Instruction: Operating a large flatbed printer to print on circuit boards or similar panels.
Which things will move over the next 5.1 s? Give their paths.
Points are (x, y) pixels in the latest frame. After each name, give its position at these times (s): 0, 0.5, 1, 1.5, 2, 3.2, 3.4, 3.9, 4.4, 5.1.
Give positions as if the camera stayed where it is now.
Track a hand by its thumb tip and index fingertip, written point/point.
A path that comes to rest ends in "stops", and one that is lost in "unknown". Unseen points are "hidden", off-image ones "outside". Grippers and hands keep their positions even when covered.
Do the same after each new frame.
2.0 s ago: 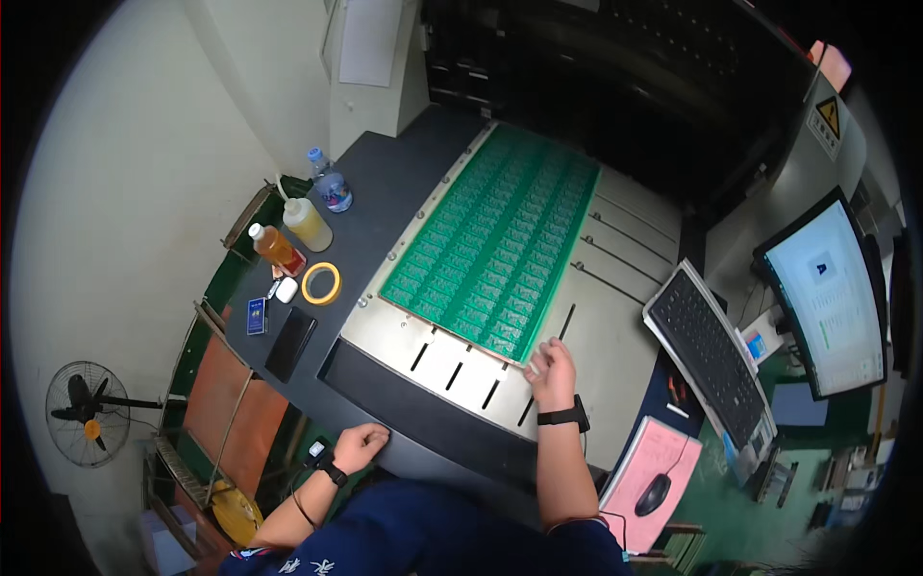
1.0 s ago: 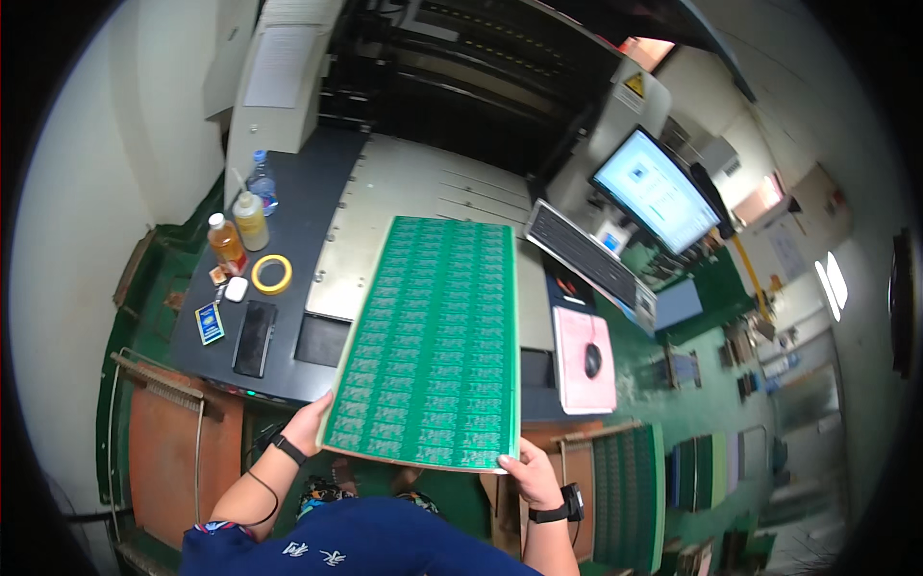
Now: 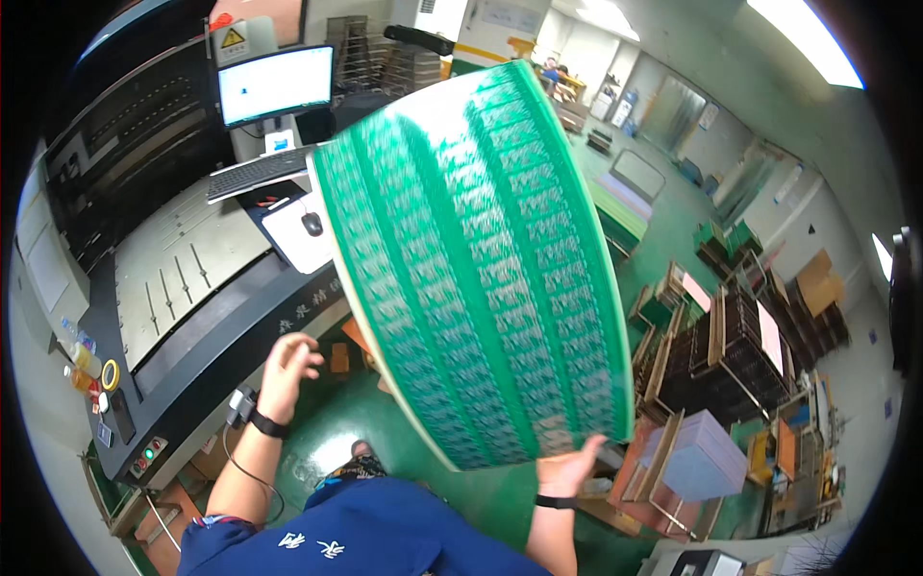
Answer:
large green circuit board panel: (473, 274) (456, 409) (478, 281) (491, 264) (495, 265) (489, 291) (481, 289) (481, 289) (481, 289) hidden
left hand: (305, 350)/(310, 341) (401, 280)/(414, 275) (413, 199)/(422, 213) (408, 205)/(416, 216) (411, 206)/(421, 217) (413, 280)/(413, 282) (398, 383)/(394, 383) (353, 539)/(353, 543) (378, 567)/(381, 570) outside
right hand: (605, 435)/(578, 413) (643, 500)/(626, 500) (589, 347)/(581, 365) (616, 328)/(617, 332) (614, 326)/(621, 323) (572, 342)/(577, 345) (551, 326)/(557, 318) (550, 310)/(552, 307) (472, 334)/(471, 330) (230, 483)/(230, 480)

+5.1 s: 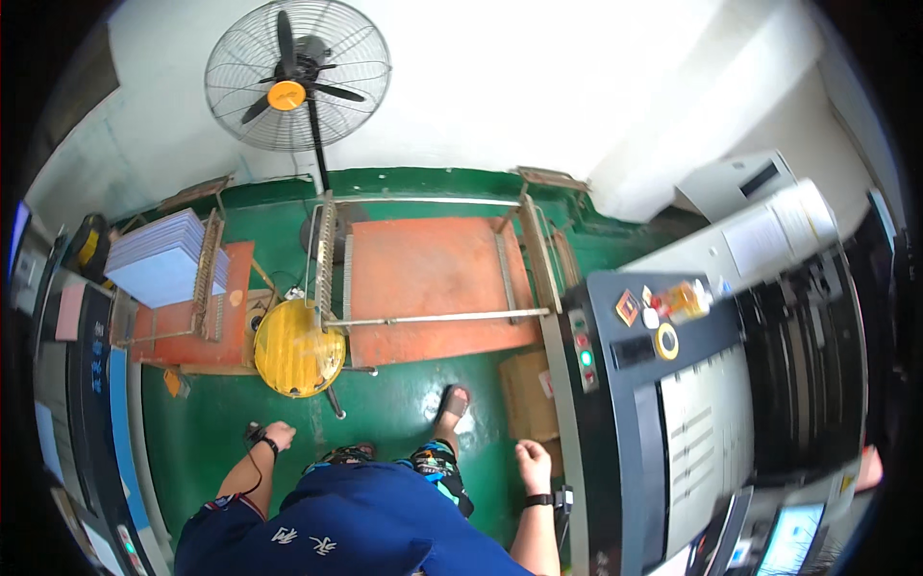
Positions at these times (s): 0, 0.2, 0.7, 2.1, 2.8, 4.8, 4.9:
empty slotted metal rack: (433, 262) (433, 262) (428, 279) (460, 166) (463, 171) hidden hidden
left hand: (294, 430)/(290, 440) (289, 460)/(289, 465) (356, 428)/(356, 431) (376, 456)/(378, 460) (407, 406)/(398, 415) outside outside
right hand: (519, 447)/(520, 444) (551, 338)/(551, 336) (546, 263)/(553, 265) (473, 172)/(473, 174) (478, 169)/(479, 166) (278, 506)/(283, 497) (262, 499)/(269, 490)

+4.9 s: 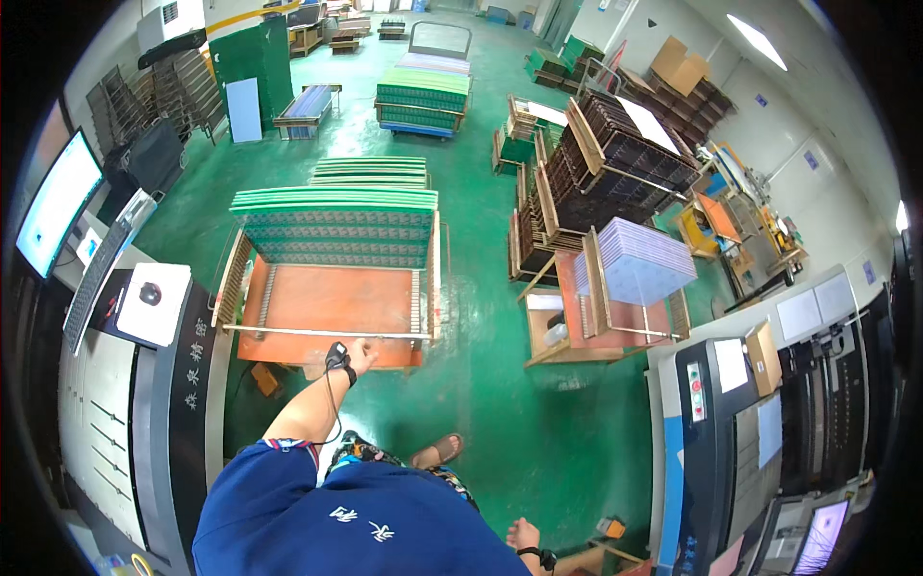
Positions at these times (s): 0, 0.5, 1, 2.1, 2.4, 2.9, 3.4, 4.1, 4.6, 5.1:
left hand: (378, 357)/(366, 351) (378, 345)/(360, 346) (368, 355)/(352, 354) (428, 196)/(415, 187) (594, 354)/(598, 353) (624, 417)/(628, 428) (693, 422)/(697, 424) (696, 417)/(706, 406) (702, 417)/(706, 401) (713, 414)/(714, 406)
right hand: (522, 518)/(514, 523) (565, 493)/(556, 498) (573, 467)/(567, 473) (554, 459)/(546, 464) (535, 501)/(528, 501) (516, 549)/(514, 549) (645, 528)/(643, 525) (737, 485)/(734, 485) (747, 465)/(747, 468) (765, 466)/(766, 461)

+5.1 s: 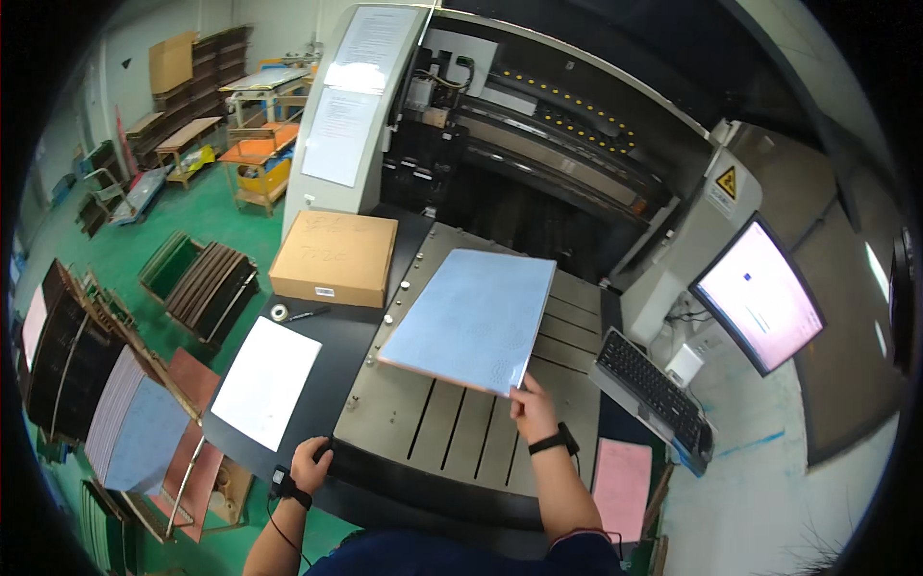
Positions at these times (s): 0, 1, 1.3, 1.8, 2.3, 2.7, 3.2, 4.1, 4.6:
light blue panel: (473, 318) (464, 400) (467, 309) (460, 296) (463, 303) (463, 303) (463, 303) (463, 303) hidden
left hand: (333, 455)/(327, 438) (361, 405)/(362, 399) (326, 480)/(309, 455) (330, 483)/(312, 456) unknown
right hand: (514, 391)/(513, 373) (528, 458)/(522, 455) (517, 379)/(515, 378) (495, 369)/(499, 368) (492, 419)/(499, 404) (477, 461)/(486, 444) (442, 550)/(444, 536) outside outside

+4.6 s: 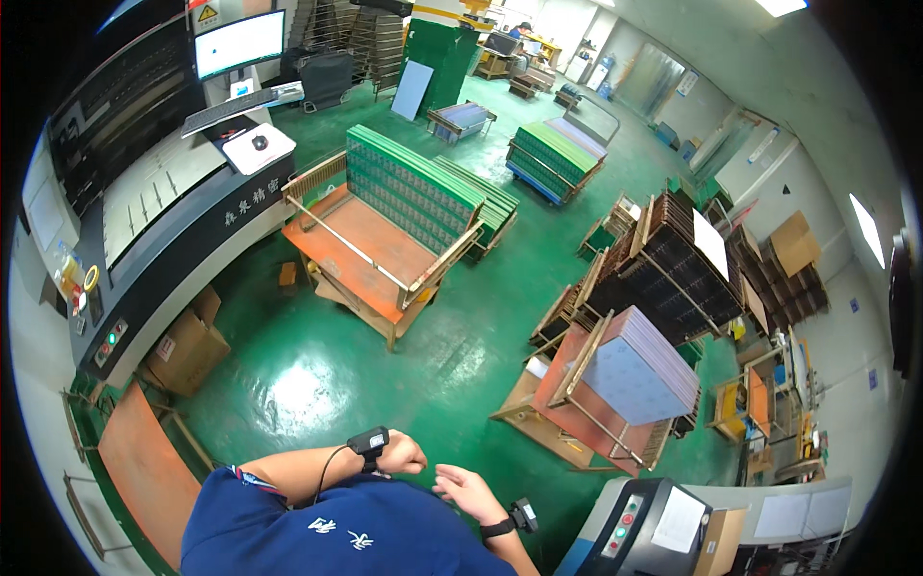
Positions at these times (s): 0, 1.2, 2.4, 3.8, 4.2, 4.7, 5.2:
left hand: (416, 471)/(420, 469) (533, 250)/(532, 252) (487, 214)/(486, 215) (565, 214)/(566, 214) (549, 177)/(551, 181) (558, 194)/(556, 193) (561, 200)/(560, 199)
right hand: (441, 479)/(437, 469) (538, 290)/(534, 289) (567, 217)/(565, 221) (434, 160)/(434, 162) (464, 175)/(466, 174) (476, 156)/(474, 159) (472, 133)/(468, 135)

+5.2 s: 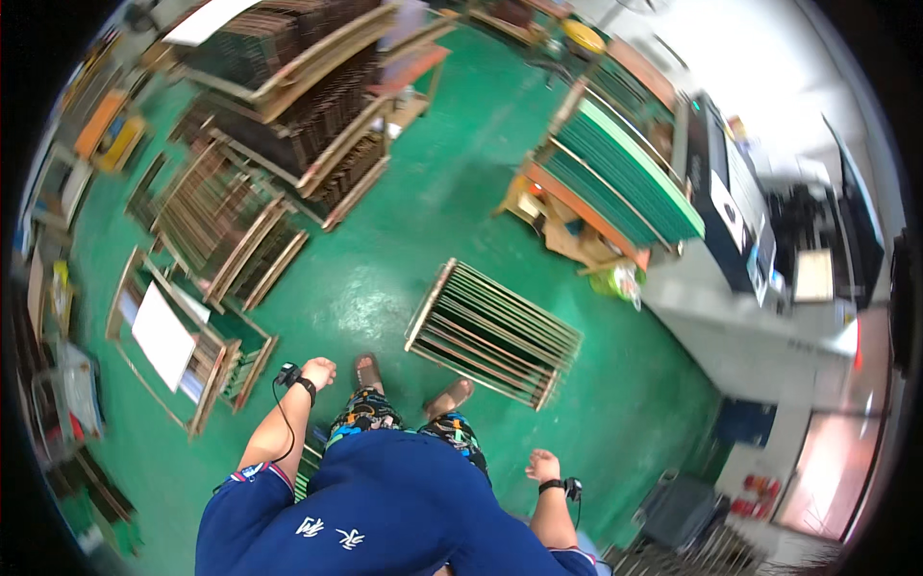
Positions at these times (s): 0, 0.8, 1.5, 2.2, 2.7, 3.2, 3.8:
metal rack filled with green panels: (492, 334) (492, 334) (486, 345) (529, 329) (607, 185) (649, 67) (619, 9)
left hand: (332, 365)/(334, 369) (406, 286)/(395, 293) (388, 274)/(387, 286) (465, 219)/(455, 215) (533, 66)/(532, 70) (576, 3)/(580, 5) outside
right hand: (530, 457)/(532, 452) (549, 421)/(547, 421) (550, 380)/(539, 383) (578, 466)/(573, 463) (707, 404)/(699, 399) (789, 253)/(778, 252) (721, 64)/(714, 71)

